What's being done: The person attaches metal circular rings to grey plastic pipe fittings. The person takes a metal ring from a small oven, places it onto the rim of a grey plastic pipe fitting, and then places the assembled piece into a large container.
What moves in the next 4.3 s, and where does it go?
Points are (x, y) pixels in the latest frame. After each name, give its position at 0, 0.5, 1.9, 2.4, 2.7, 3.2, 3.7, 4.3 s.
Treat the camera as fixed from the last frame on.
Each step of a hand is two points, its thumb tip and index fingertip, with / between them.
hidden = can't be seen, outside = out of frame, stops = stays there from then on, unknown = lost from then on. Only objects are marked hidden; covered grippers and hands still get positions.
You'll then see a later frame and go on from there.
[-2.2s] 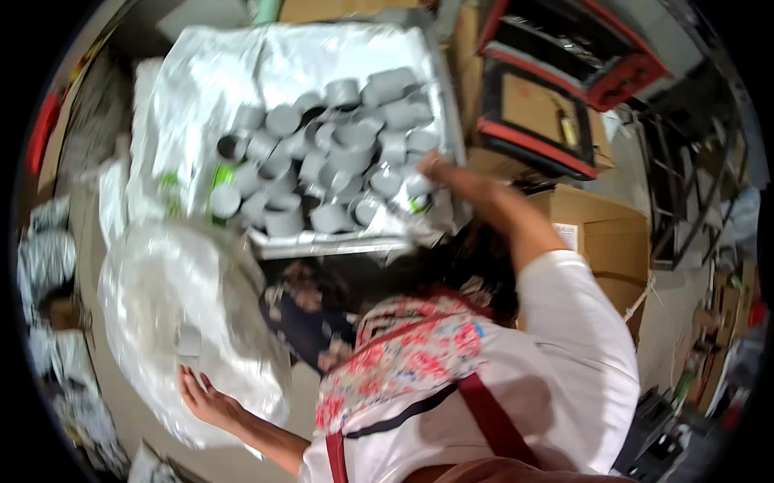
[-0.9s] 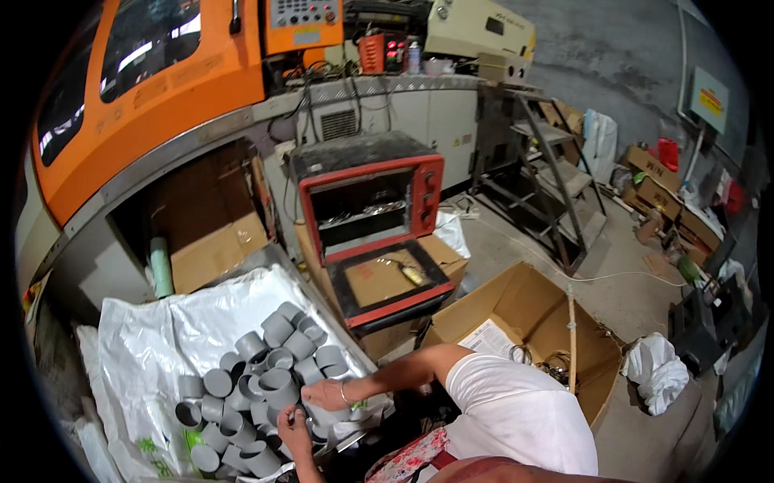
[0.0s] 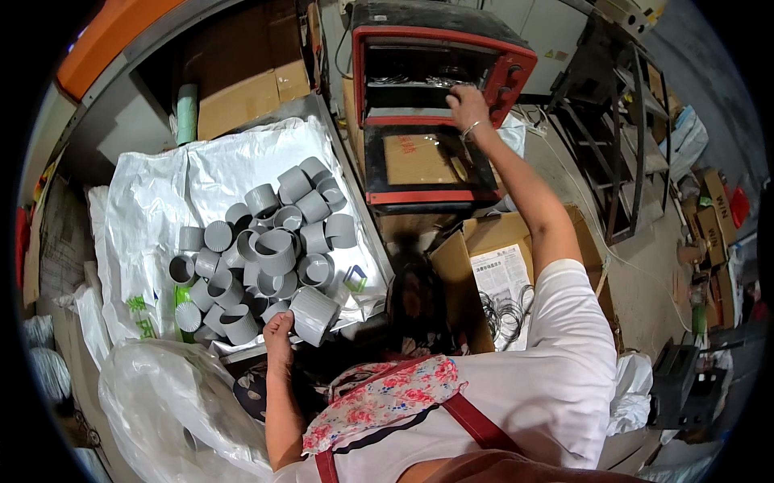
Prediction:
grey plastic pipe fitting: (312, 315) (318, 320) (343, 338) (341, 358) (325, 365) (321, 350) (329, 346) (339, 341)
thin metal ring: hidden hidden (331, 325) (374, 255) (432, 127) (412, 94) (396, 72) (376, 79)
left hand: (288, 312)/(296, 320) (292, 304)/(298, 314) (315, 335)/(326, 340) (316, 354)/(322, 363) (303, 350)/(301, 361) (288, 320)/(288, 332) (299, 313)/(297, 323) (299, 315)/(301, 327)
right hand: (449, 97)/(452, 90) (445, 80)/(451, 76) (353, 335)/(351, 333) (373, 272)/(378, 268) (431, 138)/(437, 138) (412, 72)/(413, 66) (396, 71)/(398, 70) (371, 97)/(369, 91)

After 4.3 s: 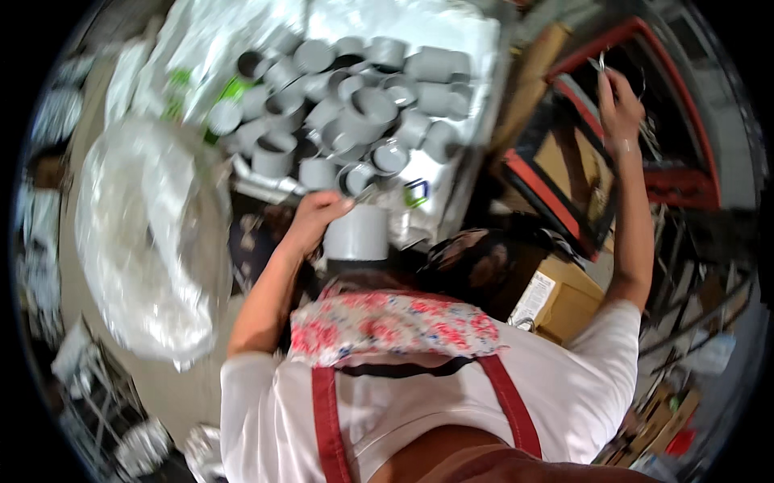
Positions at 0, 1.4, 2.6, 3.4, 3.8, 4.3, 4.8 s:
grey plastic pipe fitting: (357, 233) (337, 301) hidden hidden hidden hidden hidden
grey plastic pipe fitting: (273, 155) (273, 155) (276, 149) (307, 136) (330, 177) (345, 288) (333, 301)
thin metal ring: (619, 72) (337, 299) hidden hidden hidden hidden hidden
thin metal ring: hidden hidden hidden (630, 81) (616, 85) (362, 241) (331, 275)
thin metal ring: hidden hidden hidden hidden hidden (377, 235) (359, 243)
left hand: (348, 203)/(341, 216) (304, 272)/(324, 265) (264, 162)/(275, 138) (291, 141)/(293, 139) (315, 177)/(317, 178) (345, 265)/(350, 239) (321, 292)/(321, 267)
right hand: (600, 78)/(602, 72) (363, 271)/(356, 255) (615, 97)/(618, 89) (631, 97)/(634, 96) (616, 96)/(618, 91) (385, 271)/(381, 261) (363, 288)/(358, 277)

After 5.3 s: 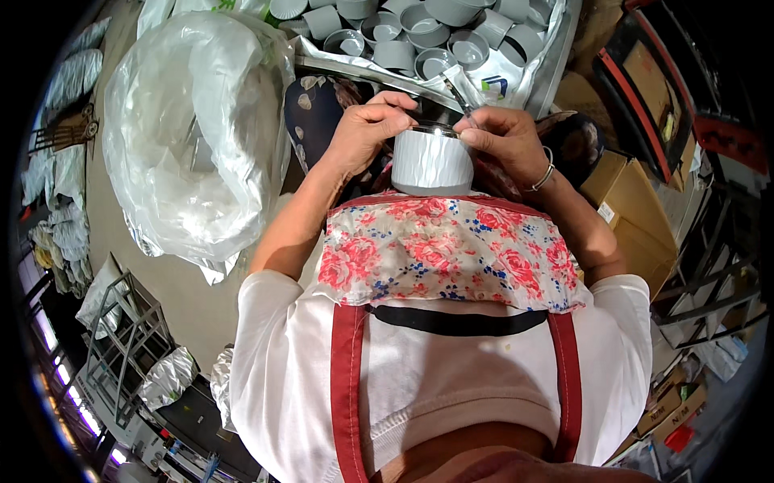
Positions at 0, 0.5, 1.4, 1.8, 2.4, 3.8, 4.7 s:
grey plastic pipe fitting: (432, 162) (440, 150) (425, 170) (418, 151) (456, 129) hidden hidden
grey plastic pipe fitting: hidden hidden hidden hidden (305, 3) outside outside
thin metal ring: (433, 129) (441, 136) (425, 166) (416, 147) (463, 123) hidden hidden
thin metal ring: (458, 99) (458, 96) (457, 88) (471, 79) (536, 93) hidden outside
left hand: (404, 122)/(411, 123) (405, 116)/(422, 105) (402, 107)/(411, 99) (387, 91)/(409, 91) (454, 71)/(467, 84) (315, 13)/(310, 16) (375, 11)/(382, 24)
right hand: (467, 135)/(459, 130) (489, 143)/(489, 130) (463, 110)/(454, 119) (460, 111)/(480, 115) (565, 96)/(559, 99) unknown

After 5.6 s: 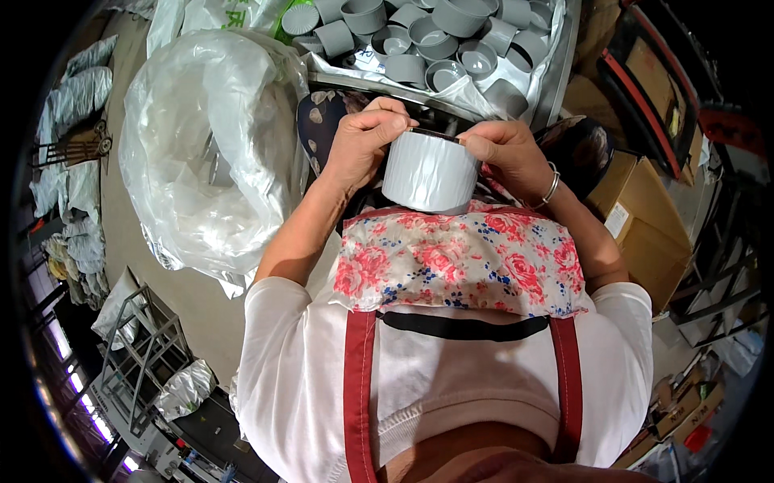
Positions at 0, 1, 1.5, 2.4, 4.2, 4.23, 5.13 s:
grey plastic pipe fitting: (308, 46) (308, 46) (308, 46) (304, 69) (430, 78) (428, 81) (449, 179)
thin metal ring: (435, 135) (436, 188) hidden hidden hidden hidden hidden
thin metal ring: hidden hidden hidden hidden (657, 65) (657, 64) (456, 146)
left hand: (404, 125)/(412, 123) (419, 120)/(401, 137) (175, 111)/(177, 104) (296, 64)/(293, 59) (418, 72)/(423, 69) (419, 72)/(421, 72) (428, 139)/(434, 142)
right hand: (469, 144)/(456, 145) (466, 127)/(473, 142) (499, 58)/(483, 70) (710, 81)/(714, 77) (669, 72)/(672, 77) (672, 71)/(674, 77) (484, 158)/(477, 160)

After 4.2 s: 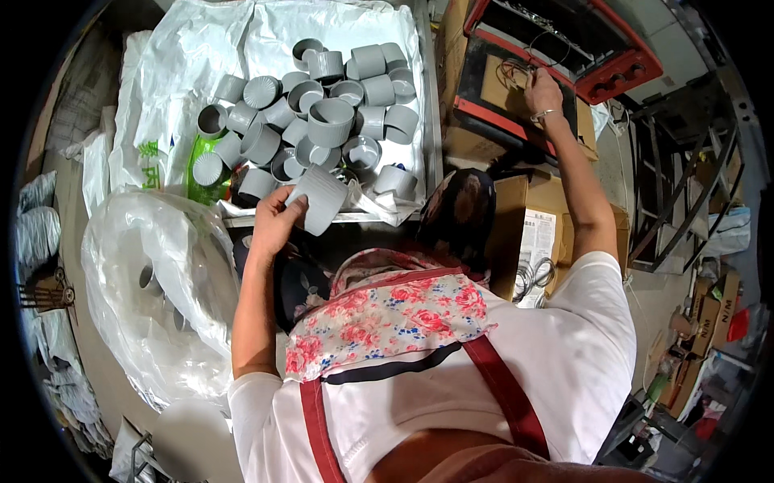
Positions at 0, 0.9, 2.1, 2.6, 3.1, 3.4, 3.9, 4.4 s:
grey plastic pipe fitting: (317, 200) (357, 280) (257, 289) hidden hidden hidden hidden hidden
grey plastic pipe fitting: (255, 186) (255, 186) (255, 186) (255, 186) (256, 187) (300, 198) (340, 275) (336, 293)
thin metal ring: (515, 74) (351, 253) (250, 289) hidden hidden hidden hidden hidden
thin metal ring: hidden (519, 83) (519, 83) (524, 79) (487, 105) (334, 130) (336, 241) (334, 261)
left hand: (306, 198)/(309, 195) (328, 255)/(335, 254) (205, 292)/(203, 279) (185, 203)/(187, 197) (262, 182)/(260, 184) (282, 192)/(288, 192) (322, 250)/(325, 236) (304, 260)/(325, 256)
right hand: (530, 72)/(535, 76) (374, 255)/(370, 257) (408, 170)/(395, 169) (534, 79)/(540, 81) (494, 107)/(494, 106) (368, 136)/(362, 131) (366, 243)/(358, 241) (370, 268)/(359, 261)

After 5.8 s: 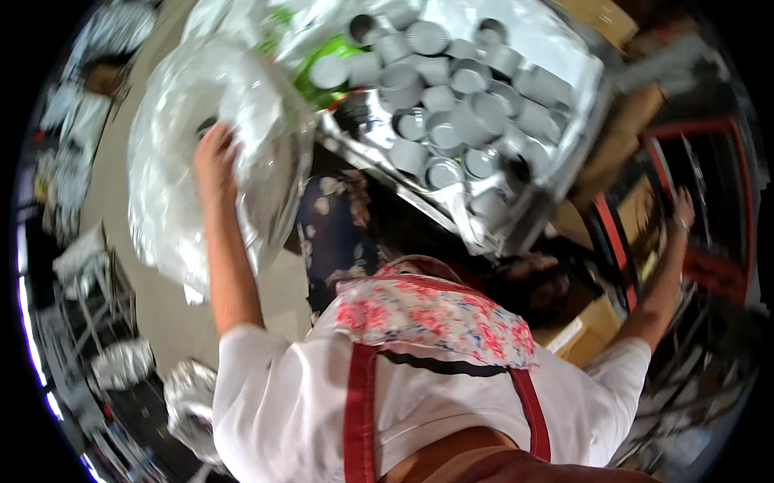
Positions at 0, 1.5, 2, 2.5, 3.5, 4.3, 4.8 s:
grey plastic pipe fitting: (329, 72) (429, 262) (431, 264) (429, 274) (195, 166) stops
grey plastic pipe fitting: hidden hidden hidden hidden hidden (431, 222) (431, 286)
thin metal ring: hidden (437, 245) (442, 260) (429, 301) hidden hidden hidden
thin metal rings: hidden (648, 241) (648, 241) (648, 241) (656, 212) (499, 171) (466, 258)
left hand: (228, 138)/(225, 125) (425, 264)/(428, 210) (418, 260)/(428, 248) (425, 266)/(420, 273) (260, 118)/(263, 108) (427, 175)/(433, 176) (438, 245)/(442, 221)
right hand: (680, 187)/(680, 185) (460, 276)/(453, 260) (452, 302)/(450, 299) (474, 284)/(458, 280) (651, 218)/(657, 220) (512, 207)/(513, 200) (481, 275)/(477, 261)

